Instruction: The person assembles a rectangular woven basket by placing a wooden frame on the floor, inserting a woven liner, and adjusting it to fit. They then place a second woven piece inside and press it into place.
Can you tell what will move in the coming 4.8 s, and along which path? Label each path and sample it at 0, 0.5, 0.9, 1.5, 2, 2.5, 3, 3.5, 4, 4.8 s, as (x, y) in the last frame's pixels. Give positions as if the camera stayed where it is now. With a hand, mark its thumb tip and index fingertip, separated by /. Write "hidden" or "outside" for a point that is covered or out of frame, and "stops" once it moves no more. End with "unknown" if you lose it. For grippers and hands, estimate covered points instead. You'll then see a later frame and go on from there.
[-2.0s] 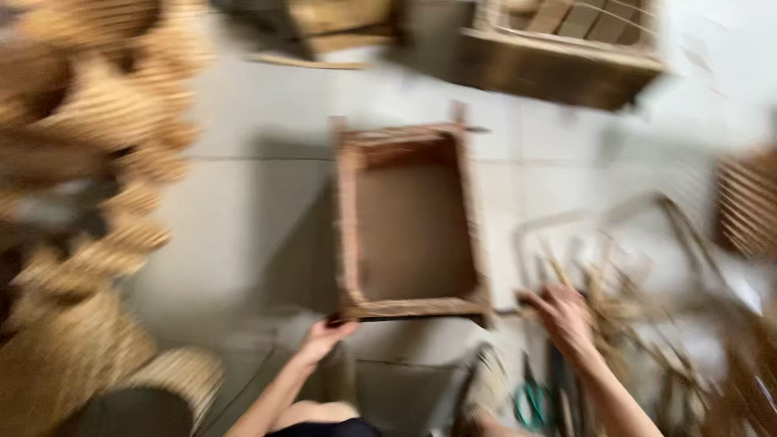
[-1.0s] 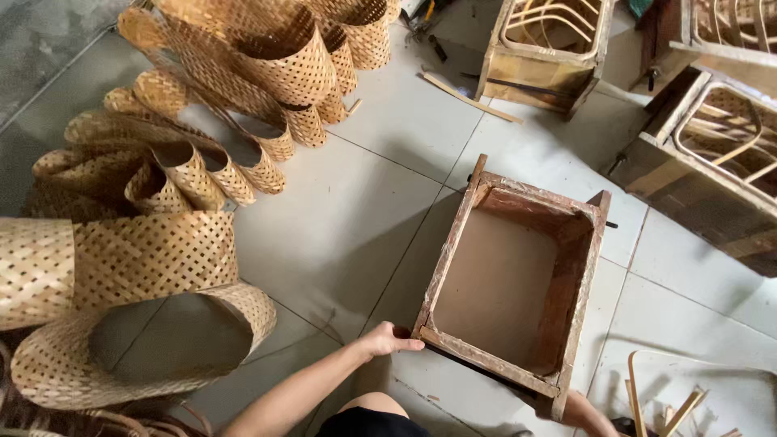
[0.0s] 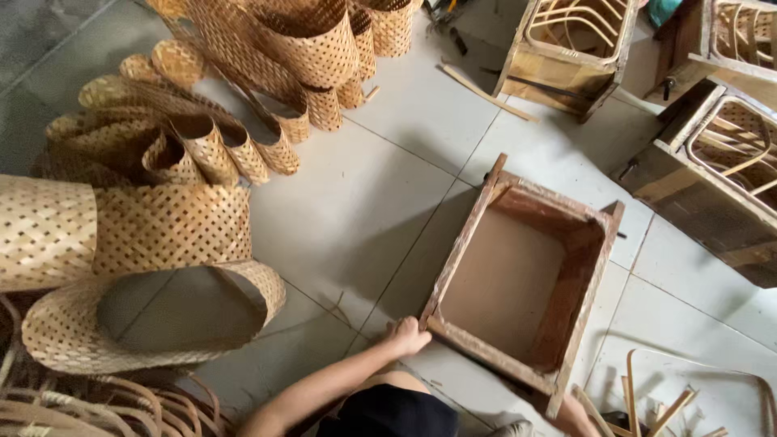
reddish-brown wooden box mold: (520, 284) (517, 299) (517, 300) (511, 287) (499, 288) (496, 278) (495, 287) (489, 306) (485, 291) (482, 291)
left hand: (425, 337)/(413, 338) (426, 360)/(404, 352) (426, 357)/(422, 345) (426, 351)/(423, 343) (414, 358)/(412, 352) (410, 359)/(405, 355) (419, 363)/(402, 359) (428, 353)/(410, 350) (406, 368)/(391, 369) (397, 384)/(395, 377)
right hand: (535, 387)/(538, 379) (541, 396)/(542, 387) (542, 400)/(541, 390) (555, 401)/(554, 394) (546, 415)/(550, 416) (549, 420)/(551, 415) (544, 424)/(544, 421) (536, 433)/(540, 435) (536, 413)/(541, 419) outside

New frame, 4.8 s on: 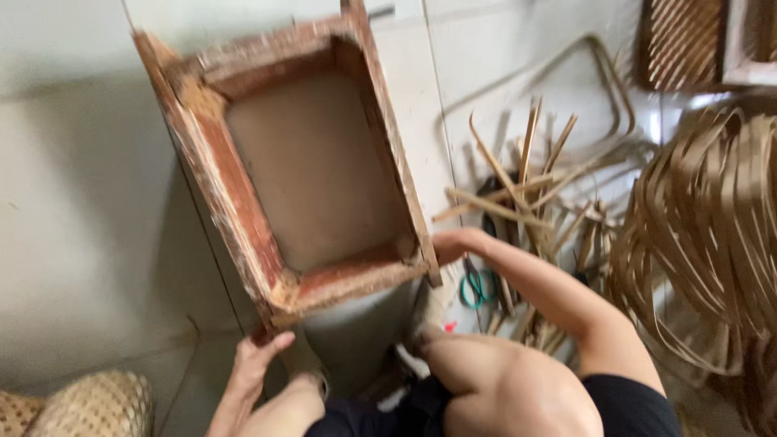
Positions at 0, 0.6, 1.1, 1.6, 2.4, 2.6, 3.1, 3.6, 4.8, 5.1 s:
reddish-brown wooden box mold: (303, 170) (306, 173) (327, 196) (324, 185) (345, 212) (344, 210) (342, 218) (346, 188) (337, 191) (334, 169)
dark metal socket wrench: hidden hidden hidden hidden hidden hidden (462, 74) hidden (449, 84) (455, 78)
left hand: (288, 335)/(286, 322) (288, 334)/(286, 322) (285, 347)/(282, 330) (289, 342)/(287, 329) (290, 348)/(280, 321) (264, 318)/(248, 283) (240, 90)/(236, 103) (233, 74)/(233, 85) (245, 100)/(236, 108) (243, 95)/(231, 107)
right hand: (430, 267)/(424, 262) (427, 261)/(432, 257) (434, 297)/(438, 295) (443, 282)/(442, 279) (423, 309)/(415, 306) (465, 302)/(466, 297) (439, 81)/(427, 64) (416, 73)/(418, 71) (415, 91)/(420, 88) (424, 84)/(419, 58)

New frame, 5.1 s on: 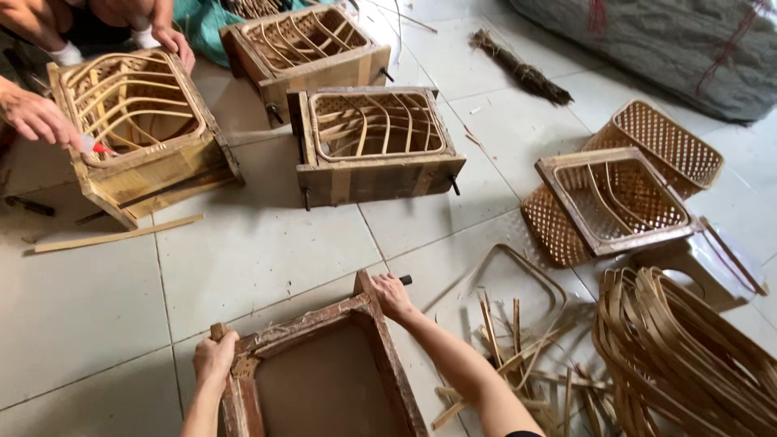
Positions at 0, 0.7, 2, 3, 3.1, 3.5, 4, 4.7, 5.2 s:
reddish-brown wooden box mold: (318, 379) (313, 390) outside outside (332, 436) (324, 408) (321, 400) (321, 391) (324, 388)
left hand: (236, 335)/(226, 347) (226, 327)/(218, 354) (214, 346)/(211, 359) (227, 332)/(216, 337) (226, 329)/(214, 336) (224, 321)/(217, 330) (228, 320)/(218, 330) (230, 315)/(221, 323) (231, 315)/(220, 321)
right hand: (377, 290)/(368, 274) (369, 290)/(368, 284) (370, 292)/(376, 288) (361, 305)/(362, 300) (362, 298)/(359, 278) (369, 284)/(368, 284) (378, 286)/(369, 273) (366, 289)/(363, 274) (364, 294)/(367, 286)

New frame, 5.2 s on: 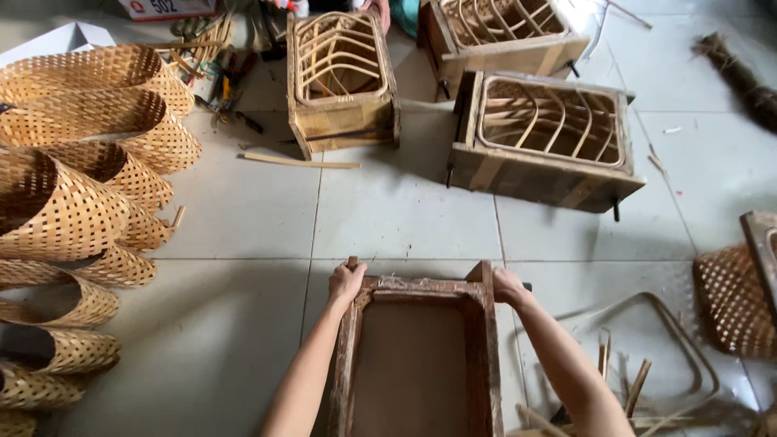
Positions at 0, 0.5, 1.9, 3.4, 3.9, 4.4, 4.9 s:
reddish-brown wooden box mold: (415, 364) (416, 365) (416, 390) (390, 358) (390, 348) (395, 363) (394, 349)
dark metal socket wrench: (521, 288) (517, 289) (519, 285) hidden outside outside hidden
left hand: (364, 267)/(353, 269) (363, 270)/(351, 271) (362, 271)/(351, 280) outside outside outside outside
right hand: (479, 292)/(484, 287) (483, 287)/(481, 282) (481, 284)/(483, 278) (566, 413)/(547, 390) outside outside outside

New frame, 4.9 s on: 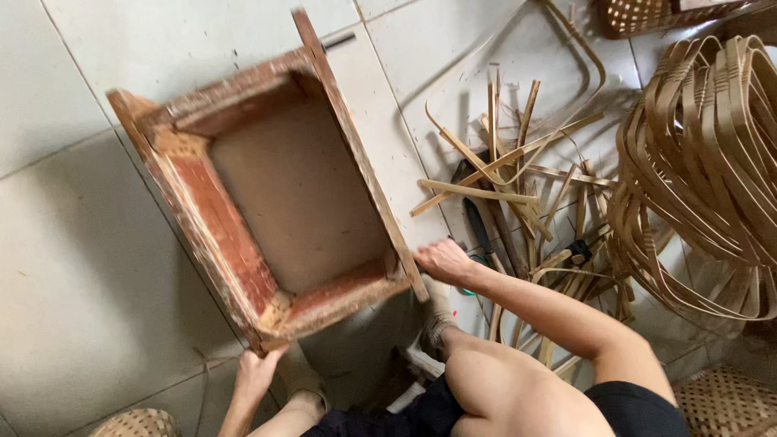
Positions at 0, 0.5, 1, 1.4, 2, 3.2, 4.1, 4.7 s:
reddish-brown wooden box mold: (274, 194) (279, 189) (285, 192) (289, 201) (308, 203) (276, 151) (298, 142) (307, 142)
left hand: (283, 351)/(280, 346) (288, 338)/(284, 332) (295, 338)/(292, 334) (202, 277)/(194, 267) (191, 123)/(160, 115) outside outside outside/(189, 425)
right hand: (423, 264)/(421, 260) (430, 275)/(424, 275) (421, 264)/(424, 259) (452, 259)/(457, 245) (396, 299)/(387, 295) (318, 240)/(310, 227) (338, 253)/(317, 232) (353, 240)/(330, 223)

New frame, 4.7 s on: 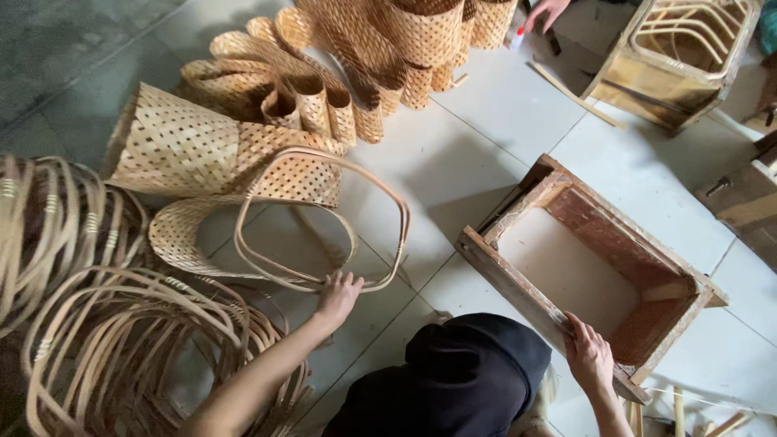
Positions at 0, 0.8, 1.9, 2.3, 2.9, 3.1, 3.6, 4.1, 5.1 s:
reddish-brown wooden box mold: (589, 277) (571, 278) (561, 284) (547, 293) (543, 289) (545, 294) (538, 297) (533, 299) (524, 298)
bamboo rim hoop: (323, 221) (610, 255) (589, 271) (584, 285) (574, 284) (579, 288) (571, 296) (565, 295) (553, 291)
second bamboo rim hoop: (321, 226) (512, 212) stops
left hand: (352, 285)/(358, 276) (506, 275)/(506, 263) (494, 295)/(493, 271) (491, 324)/(486, 301) (484, 312)/(481, 290) (482, 312)/(480, 289) (482, 317)/(476, 295) (471, 323)/(468, 298) (466, 335)/(460, 309)
right hand: (564, 336)/(568, 313) (656, 336)/(658, 325) (629, 360)/(672, 351) (634, 378)/(675, 353) (620, 387)/(662, 365) (621, 387)/(669, 366) (615, 396)/(663, 383) (611, 388)/(660, 372) (604, 388)/(641, 360)

